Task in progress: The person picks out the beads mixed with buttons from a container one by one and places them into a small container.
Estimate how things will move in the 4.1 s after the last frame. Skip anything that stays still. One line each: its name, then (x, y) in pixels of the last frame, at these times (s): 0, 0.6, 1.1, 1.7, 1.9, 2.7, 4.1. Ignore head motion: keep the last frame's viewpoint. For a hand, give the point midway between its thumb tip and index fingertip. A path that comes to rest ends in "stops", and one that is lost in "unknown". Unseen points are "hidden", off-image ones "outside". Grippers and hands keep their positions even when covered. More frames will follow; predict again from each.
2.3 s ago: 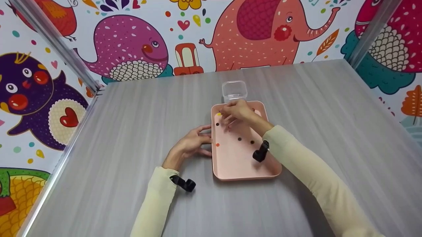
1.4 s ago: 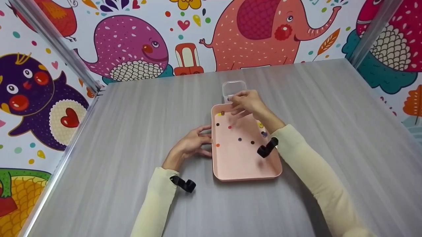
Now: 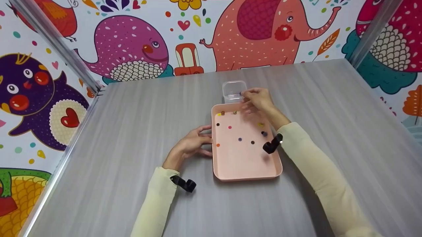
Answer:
right hand: (242, 96) (243, 96) (244, 97) (243, 97) (242, 98) (240, 101) (231, 112)

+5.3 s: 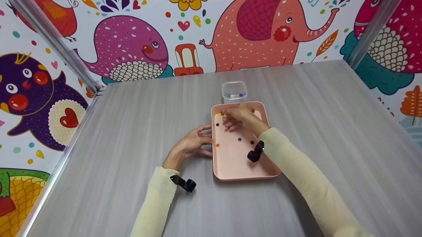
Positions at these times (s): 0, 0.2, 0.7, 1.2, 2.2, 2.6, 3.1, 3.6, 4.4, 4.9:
amber brown bead: (222, 113) (222, 113) (222, 114) (221, 114) (221, 114) (220, 113) (224, 108) (231, 102) (240, 92) (241, 94)
right hand: (224, 116) (223, 116) (222, 117) (220, 117) (221, 118) (219, 115) (225, 111) (232, 106) (241, 95) (242, 96)

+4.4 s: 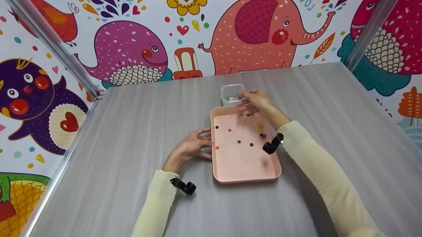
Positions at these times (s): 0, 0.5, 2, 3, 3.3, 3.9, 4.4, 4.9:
right hand: (240, 98) (241, 99) (245, 102) (258, 116) (262, 121) (266, 126) (266, 129) (267, 130)

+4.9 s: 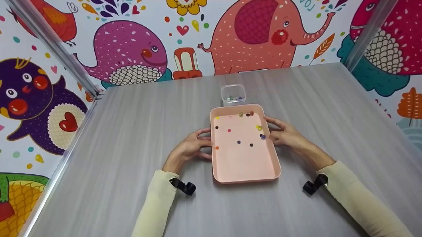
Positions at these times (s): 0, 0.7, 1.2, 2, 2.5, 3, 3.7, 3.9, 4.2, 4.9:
left hand: (213, 139) (212, 138) (210, 137) (217, 135) (223, 130) (231, 125) (238, 122) (239, 122) (241, 122) (239, 118)

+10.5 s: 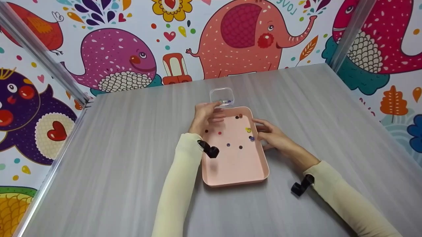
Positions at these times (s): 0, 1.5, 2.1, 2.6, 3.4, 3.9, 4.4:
left hand: (220, 107) (222, 107) (230, 115) (237, 119) (239, 121) (240, 119) (243, 121)

